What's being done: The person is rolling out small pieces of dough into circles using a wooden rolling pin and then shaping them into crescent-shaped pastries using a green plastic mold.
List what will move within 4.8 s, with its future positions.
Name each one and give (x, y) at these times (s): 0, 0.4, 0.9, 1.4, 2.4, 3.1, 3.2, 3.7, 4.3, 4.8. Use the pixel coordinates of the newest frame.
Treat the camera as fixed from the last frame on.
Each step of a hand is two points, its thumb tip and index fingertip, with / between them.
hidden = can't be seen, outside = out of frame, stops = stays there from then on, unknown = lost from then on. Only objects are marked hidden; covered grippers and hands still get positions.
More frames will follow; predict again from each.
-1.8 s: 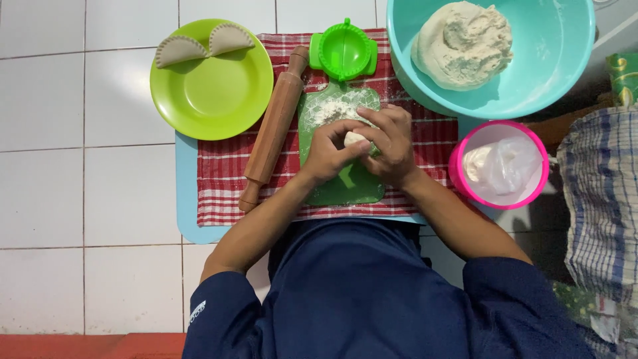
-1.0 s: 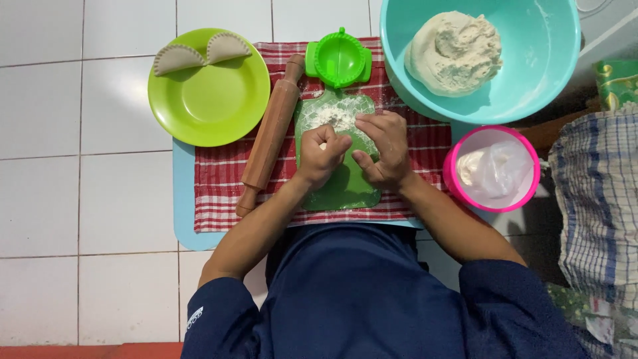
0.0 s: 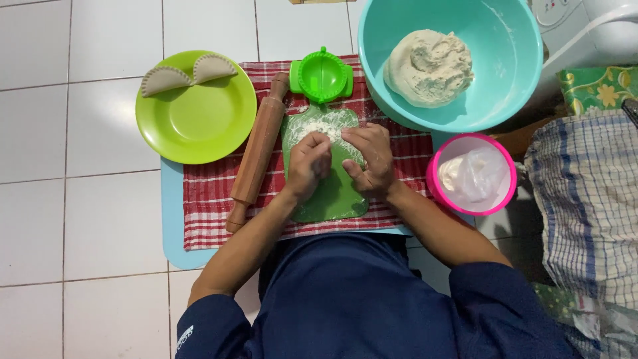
left hand: (327, 140)/(326, 149) (328, 137)/(333, 143) (322, 139)/(321, 159) (324, 136)/(325, 135) (324, 145)/(326, 142) (316, 135)/(326, 146) (318, 137)/(323, 158) (329, 141)/(332, 142) (317, 134)/(327, 137) (326, 140)/(328, 148)

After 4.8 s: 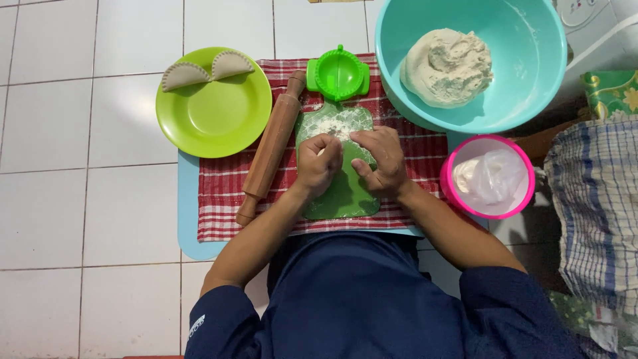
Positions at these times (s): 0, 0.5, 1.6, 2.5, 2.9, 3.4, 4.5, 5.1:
small dough ball: (330, 152) (330, 149) (328, 149) (331, 152) hidden hidden (340, 149) (350, 149)
left hand: (340, 138)/(341, 146) (329, 130)/(339, 133) (347, 142)/(345, 123) (330, 131)/(339, 128) (334, 134)/(339, 154) (334, 136)/(339, 157) (347, 163)/(346, 131) (357, 154)/(355, 132)
right hand: (351, 163)/(351, 135) (351, 162)/(351, 135) (351, 161)/(350, 135) (351, 161)/(350, 135) (351, 162)/(351, 135) (351, 162)/(350, 136) (334, 177)/(333, 139) (347, 156)/(349, 133)

